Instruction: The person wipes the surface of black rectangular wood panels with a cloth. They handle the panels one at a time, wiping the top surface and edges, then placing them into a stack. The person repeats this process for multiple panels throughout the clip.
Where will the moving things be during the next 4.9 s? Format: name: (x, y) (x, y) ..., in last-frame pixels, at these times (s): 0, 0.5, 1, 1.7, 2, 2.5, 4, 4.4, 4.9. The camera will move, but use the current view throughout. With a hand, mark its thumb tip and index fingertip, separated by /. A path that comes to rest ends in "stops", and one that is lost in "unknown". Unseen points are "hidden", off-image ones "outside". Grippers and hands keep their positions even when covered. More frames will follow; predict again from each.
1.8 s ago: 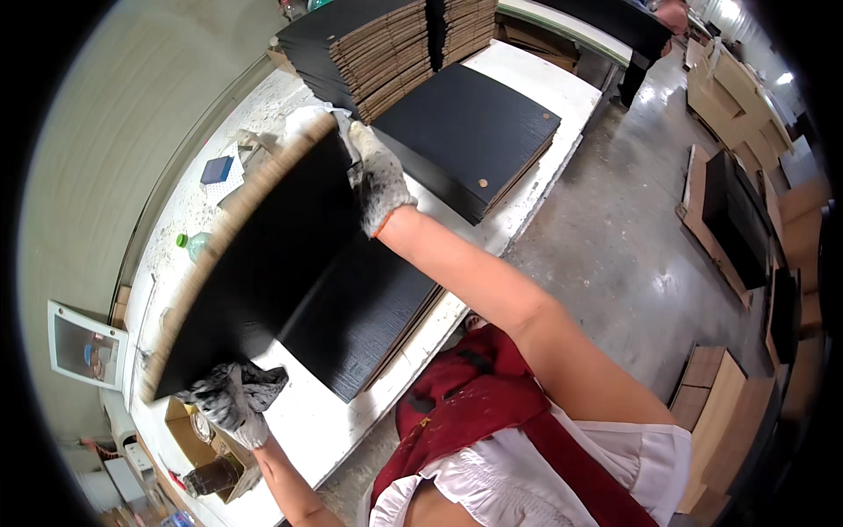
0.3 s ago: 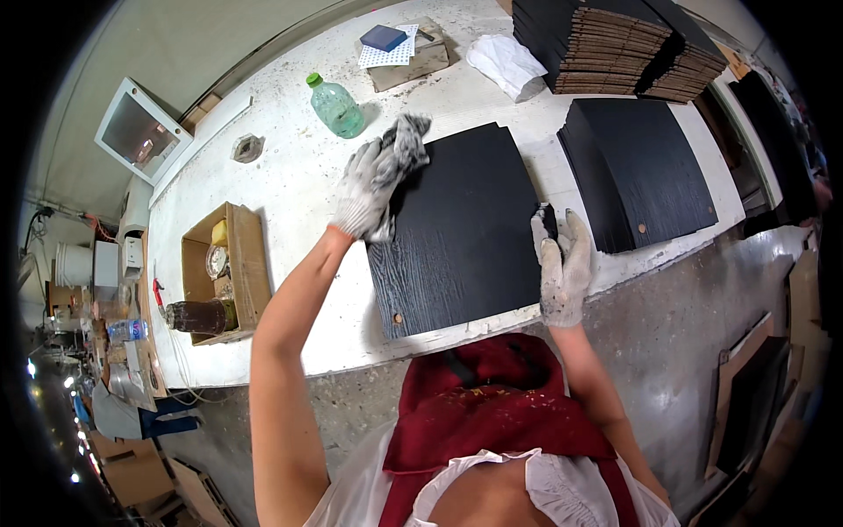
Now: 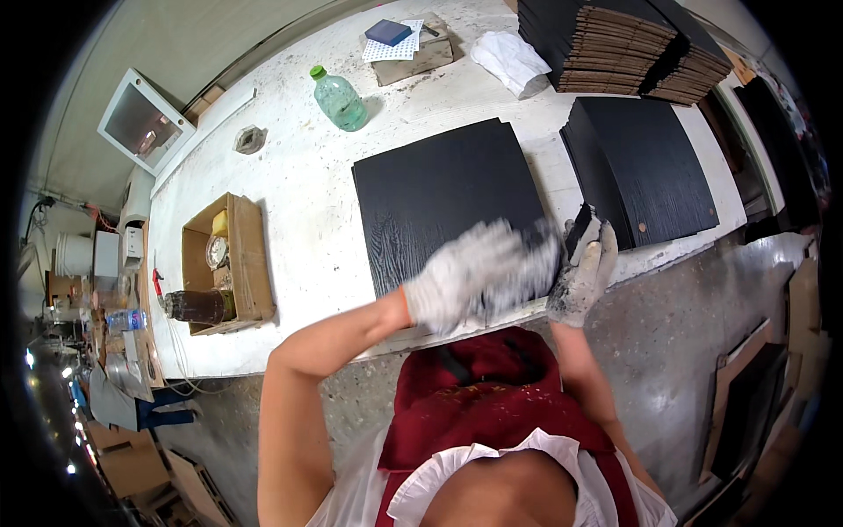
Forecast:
stained grey-white cloth: (524, 263) (485, 144) (522, 295) (536, 246) (507, 319) (526, 302) (518, 284) (507, 295) (493, 303)
small black sanding block: (580, 229) (586, 230) (599, 230) (388, 328) (375, 288) (368, 236) (506, 119) (503, 126) (585, 309)
left hand: (474, 292)/(510, 249) (475, 181)/(482, 141) (482, 332)/(511, 286) (460, 274)/(485, 252) (484, 312)/(492, 274) (505, 301)/(514, 272) (485, 311)/(504, 279) (476, 309)/(497, 289) (468, 311)/(478, 283)
right hand: (592, 243)/(600, 223) (602, 241)/(604, 220) (609, 237)/(608, 219) (408, 334)/(385, 327) (395, 286)/(373, 276) (386, 246)/(370, 230) (500, 134)/(504, 124) (507, 142)/(508, 126) (592, 325)/(591, 301)

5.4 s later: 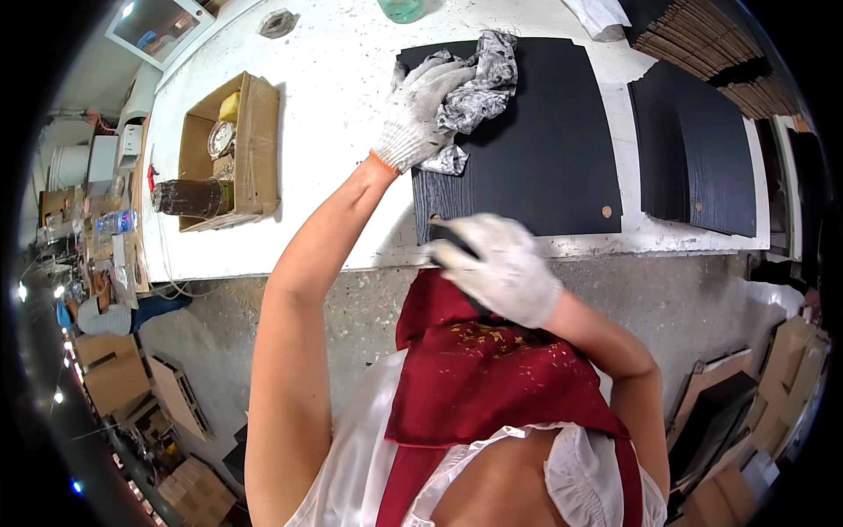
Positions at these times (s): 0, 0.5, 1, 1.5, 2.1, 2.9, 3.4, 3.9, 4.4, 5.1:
stained grey-white cloth: (479, 90) (472, 98) (467, 99) (471, 99) (478, 99) (489, 95) (491, 92) (469, 234) (475, 109) (345, 207)
small black sanding block: (450, 241) (577, 247) (600, 224) (608, 232) (597, 229) (446, 245) (495, 250) (621, 147) (609, 150) (561, 165)
black wood panel: (516, 138) (516, 138) (516, 138) (516, 138) (516, 138) (516, 138) (516, 138) (516, 138) (517, 127) (466, 140)
left hand: (454, 121)/(473, 73) (462, 124)/(472, 79) (453, 121)/(465, 78) (457, 120)/(469, 77) (461, 113)/(473, 75) (458, 120)/(478, 73) (465, 116)/(480, 72) (452, 248)/(461, 232) (451, 146)/(470, 91) (374, 201)/(362, 168)
right hand: (458, 274)/(448, 249) (569, 268)/(570, 246) (598, 246)/(611, 215) (607, 250)/(617, 221) (592, 250)/(602, 221) (454, 274)/(442, 240) (499, 271)/(499, 237) (624, 158)/(638, 145) (599, 157)/(626, 144) (544, 175)/(589, 150)

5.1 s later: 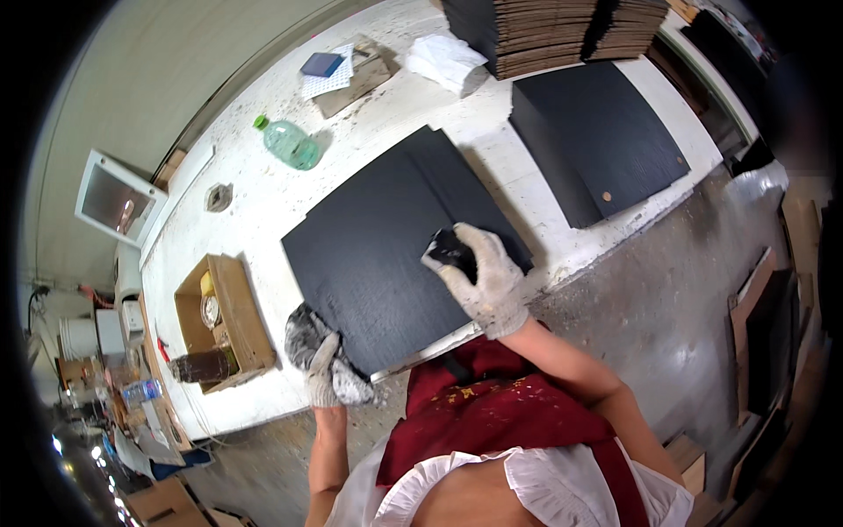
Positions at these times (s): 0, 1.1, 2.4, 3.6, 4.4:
stained grey-white cloth: (316, 349) (554, 172) (581, 180) (596, 196) (664, 260)
small black sanding block: (449, 252) (660, 119) (669, 110) (668, 105) (662, 99)
black wood panel: (379, 263) (602, 132) (600, 124) stops
left hand: (335, 337)/(318, 315) (573, 172)/(564, 158) (616, 220)/(559, 169) (615, 240)/(579, 189) (622, 292)/(653, 252)
right hand: (441, 266)/(466, 225) (665, 114)/(673, 111) (678, 102)/(681, 104) (668, 98)/(681, 93) (664, 99)/(671, 86)

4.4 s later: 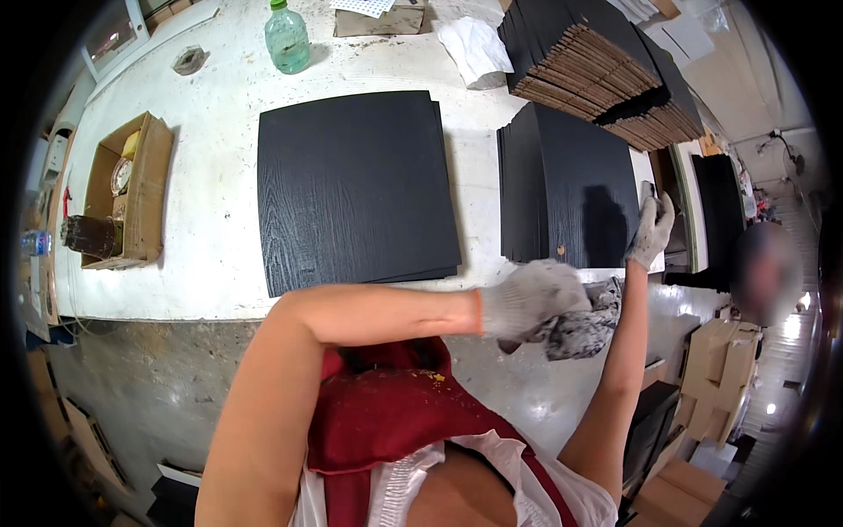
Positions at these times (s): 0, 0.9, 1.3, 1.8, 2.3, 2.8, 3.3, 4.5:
stained grey-white cloth: (582, 327) (550, 299) (521, 357) (318, 164) (393, 98) (340, 216) (423, 247) (423, 249)
small black sanding block: (648, 196) (534, 137) (554, 224) (532, 279) (486, 202) (491, 212) (493, 205) (277, 109)
left hand: (529, 337)/(575, 315) (555, 291)/(562, 289) (520, 336)/(537, 346) (310, 210)/(314, 141) (390, 125)/(404, 93) (316, 273)/(349, 221) (398, 290)/(441, 250) (422, 288)/(435, 256)
right hand: (650, 198)/(662, 192) (538, 153)/(543, 134) (555, 241)/(560, 217) (536, 298)/(542, 270) (488, 210)/(508, 197) (496, 218)/(512, 204) (503, 209)/(513, 193) (272, 121)/(277, 103)

